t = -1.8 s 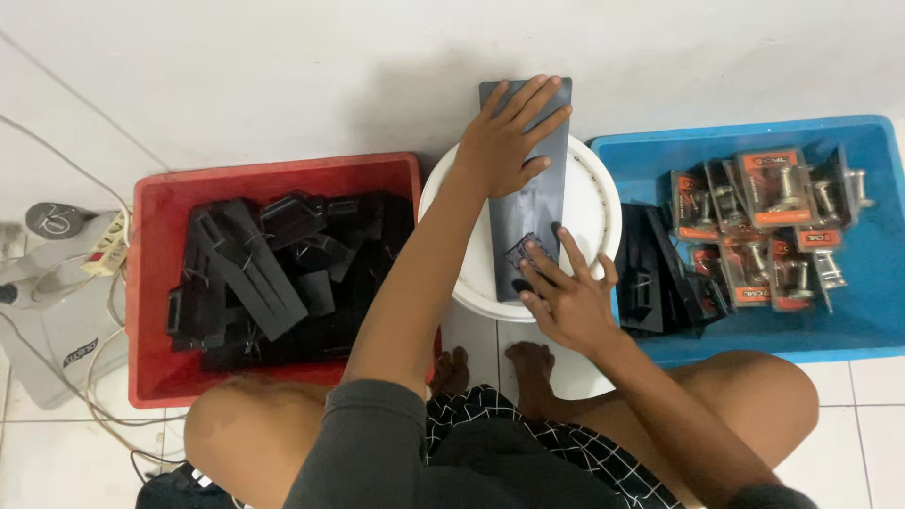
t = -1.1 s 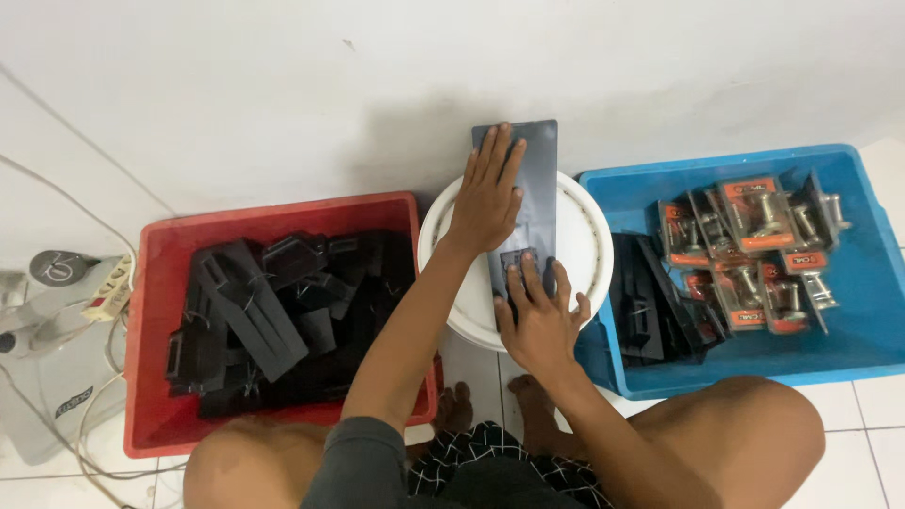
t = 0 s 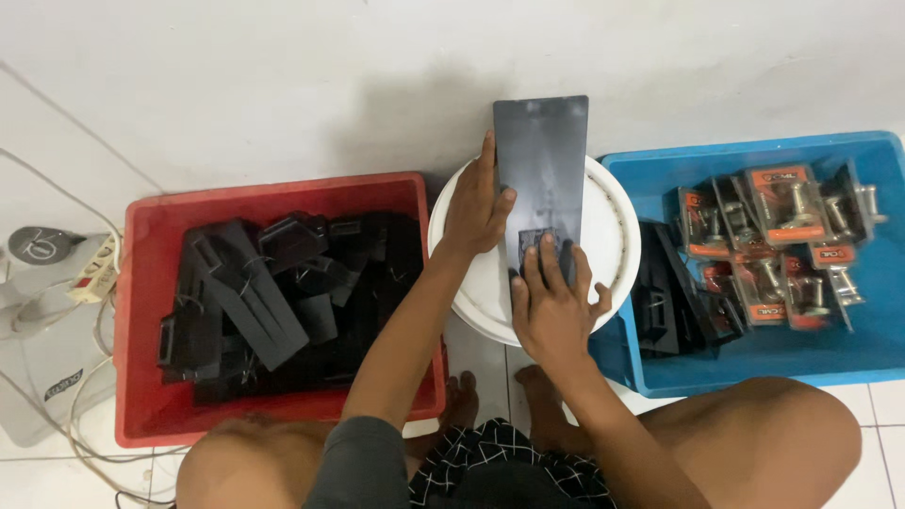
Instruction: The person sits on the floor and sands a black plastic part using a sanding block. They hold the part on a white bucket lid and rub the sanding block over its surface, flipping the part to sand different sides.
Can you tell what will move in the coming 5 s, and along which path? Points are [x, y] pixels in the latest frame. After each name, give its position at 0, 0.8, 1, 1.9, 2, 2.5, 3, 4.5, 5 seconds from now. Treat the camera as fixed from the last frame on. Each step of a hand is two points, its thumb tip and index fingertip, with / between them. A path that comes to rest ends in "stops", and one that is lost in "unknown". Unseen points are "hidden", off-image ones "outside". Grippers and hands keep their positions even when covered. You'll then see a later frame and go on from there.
small square sanding pad: [537, 249] [540, 210] [534, 203] [532, 209] [524, 233] [543, 198] [547, 174] [605, 217] [577, 245]
left hand: [513, 191]/[488, 136] [507, 185]/[491, 131] [506, 187]/[493, 135] [509, 198]/[502, 134] [509, 195]/[506, 136] [532, 219]/[497, 150] [540, 271]/[558, 234] [517, 250]/[512, 220] [491, 227]/[490, 208]
right hand: [521, 279]/[530, 250] [525, 237]/[532, 210] [523, 236]/[527, 209] [529, 243]/[524, 219] [525, 268]/[516, 248] [552, 234]/[540, 213] [559, 211]/[542, 185] [623, 227]/[618, 216] [631, 221]/[627, 210]

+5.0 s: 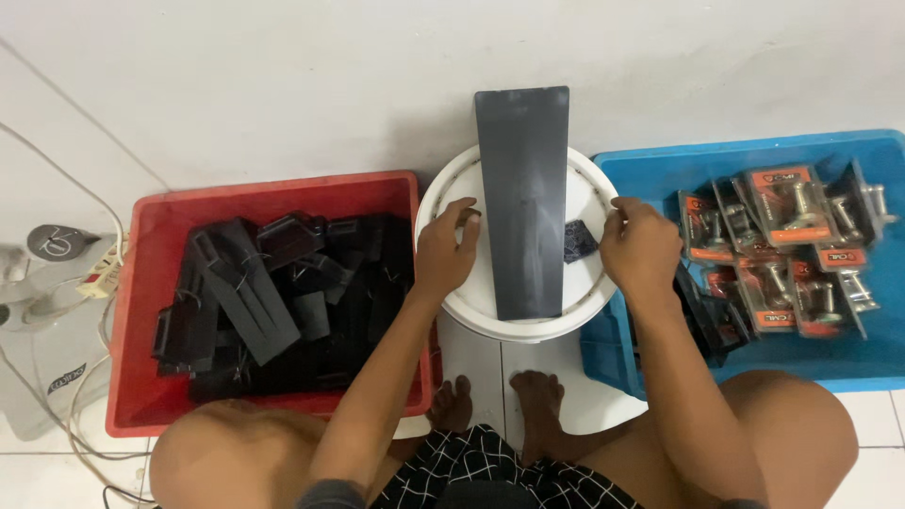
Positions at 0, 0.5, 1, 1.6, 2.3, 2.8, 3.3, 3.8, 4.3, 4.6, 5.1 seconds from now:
black plastic trowel: [526, 202] [530, 198] [783, 162] [756, 261] [656, 286] [655, 274] [638, 291] stops
left hand: [475, 219]/[475, 201] [505, 221]/[508, 202] [675, 222]/[675, 206] [687, 289]/[738, 259] [658, 323]/[655, 316] [658, 350]/[643, 352] [550, 287]/[562, 273] [328, 258]/[321, 241] [356, 309]/[355, 304] [364, 319]/[363, 316] [338, 312]/[336, 304]
right hand: [618, 214]/[615, 204] [568, 241]/[564, 223] [862, 223]/[767, 222] [802, 291]/[793, 251] [680, 330]/[666, 287] [644, 328]/[644, 313] [742, 266]/[731, 250] [403, 220]/[394, 201] [352, 296]/[369, 281] [364, 297]/[378, 281] [354, 315]/[353, 288]

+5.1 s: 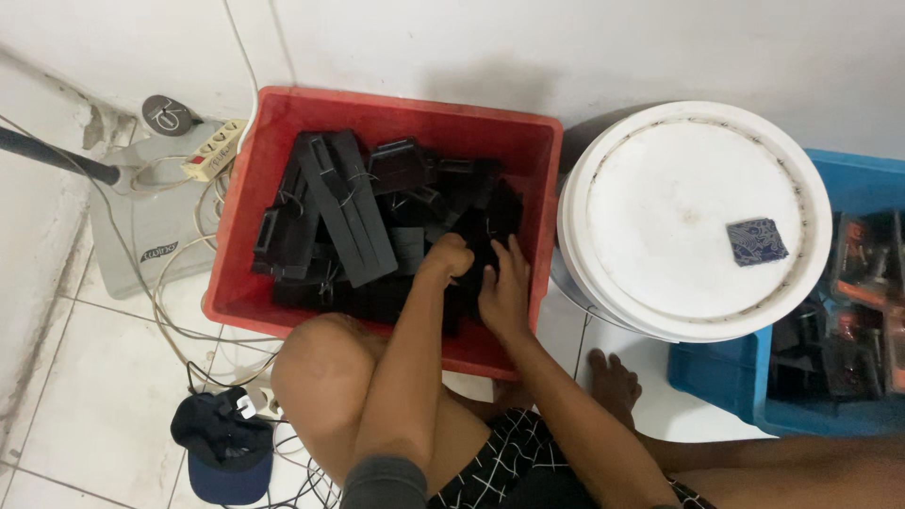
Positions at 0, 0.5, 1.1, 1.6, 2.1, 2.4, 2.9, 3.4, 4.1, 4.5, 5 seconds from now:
small square sanding pad: [756, 242] [756, 242] [756, 242] [756, 242] [738, 236] [733, 233] [712, 246] [712, 251] [713, 258] [702, 286] [704, 285]
black plastic trowel: [484, 243] [524, 179] [696, 211] [699, 212] [716, 211] [716, 207] [713, 210] [703, 214] stops
left hand: [473, 259]/[464, 249] [480, 249]/[481, 224] [635, 276]/[639, 249] [632, 279]/[626, 238] [704, 318]/[703, 220] [706, 317]/[705, 214] [703, 318]/[701, 216] [685, 319]/[697, 220] stops
right hand: [491, 266]/[493, 238] [506, 270]/[500, 257] [673, 288]/[663, 280] [655, 292]/[657, 271] [756, 240]/[772, 225] [732, 243]/[747, 231] [714, 281]/[696, 260] [699, 318]/[687, 302] [712, 307]/[700, 286] [718, 326]/[705, 312] [697, 330]/[696, 308]

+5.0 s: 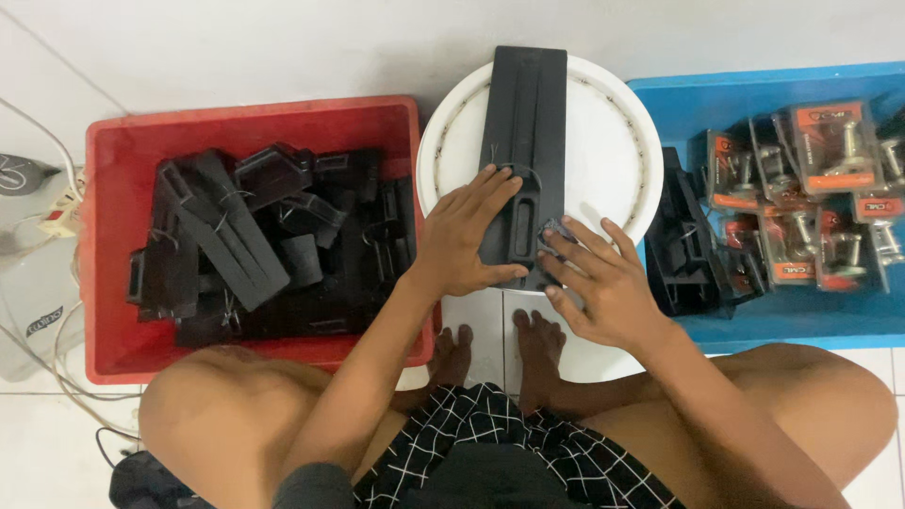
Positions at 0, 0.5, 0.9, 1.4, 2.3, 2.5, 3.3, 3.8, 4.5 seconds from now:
small square sanding pad: [556, 239] [554, 268] [555, 276] [556, 282] [558, 251] [558, 251] [566, 180] [560, 123] [558, 113]
right hand: [543, 287]/[542, 265] [538, 298]/[538, 282] [530, 300]/[532, 281] [542, 305]/[548, 291] [535, 284]/[541, 260] [548, 285]/[547, 267] [554, 216]/[553, 196] [548, 164]/[549, 137] [548, 161]/[546, 127]

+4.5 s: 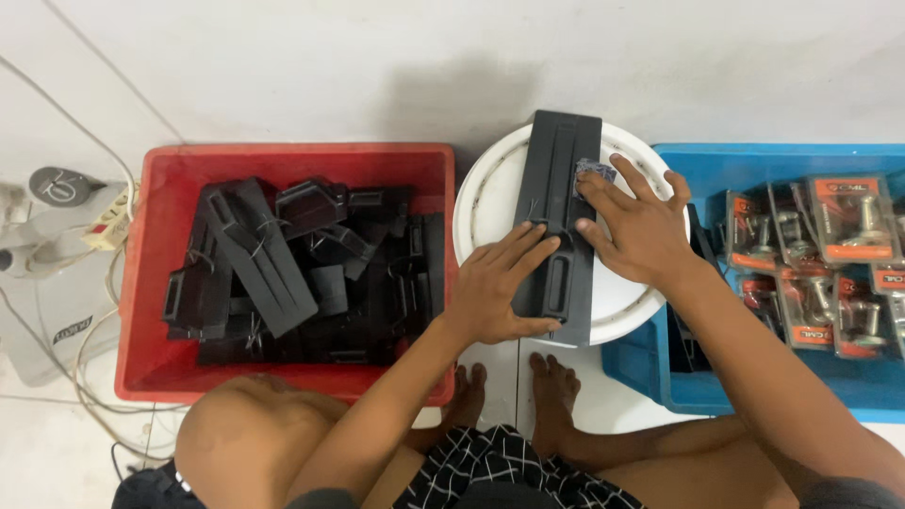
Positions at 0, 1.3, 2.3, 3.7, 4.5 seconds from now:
small square sanding pad: [594, 178] [592, 281] hidden [565, 267] [564, 262]
right hand: [581, 220]/[580, 187] [576, 316]/[573, 294] [556, 336]/[564, 306] [570, 305]/[550, 281] [574, 292]/[553, 269]

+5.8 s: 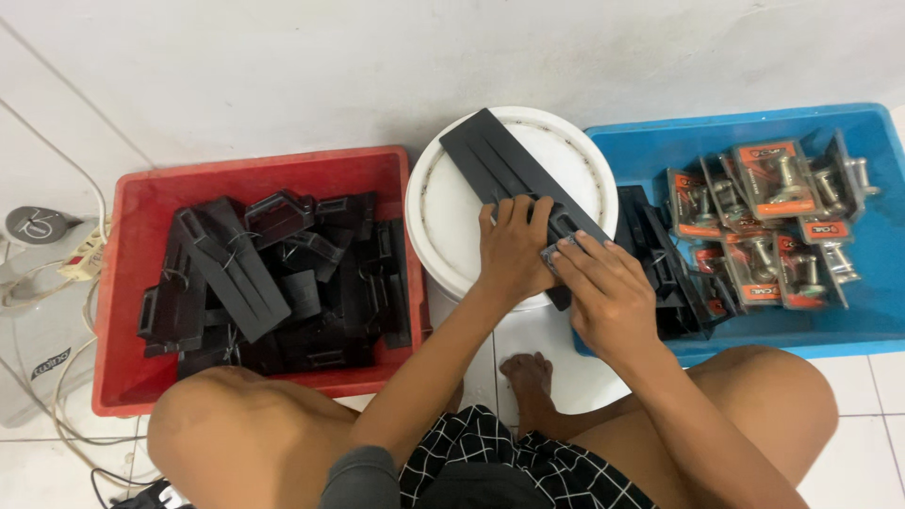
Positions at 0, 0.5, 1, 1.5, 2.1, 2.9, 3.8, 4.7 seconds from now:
small square sanding pad: [560, 256] [572, 246] [568, 213] [578, 206] [568, 227] [570, 225] hidden [545, 224]
black plastic trowel: [526, 202] [536, 205] [518, 193] [509, 195] [512, 212] stops
left hand: [570, 262]/[548, 206] [476, 173]/[449, 146] [451, 188]/[422, 152] [435, 208]/[412, 199] [508, 231]/[470, 184] [491, 213]/[499, 199] stops
right hand: [572, 269]/[550, 258] [580, 261]/[557, 251] [569, 228]/[551, 222] [588, 217]/[568, 210] [572, 237]/[560, 222] [570, 245]/[554, 222] [525, 248]/[542, 215] [512, 258]/[523, 229]

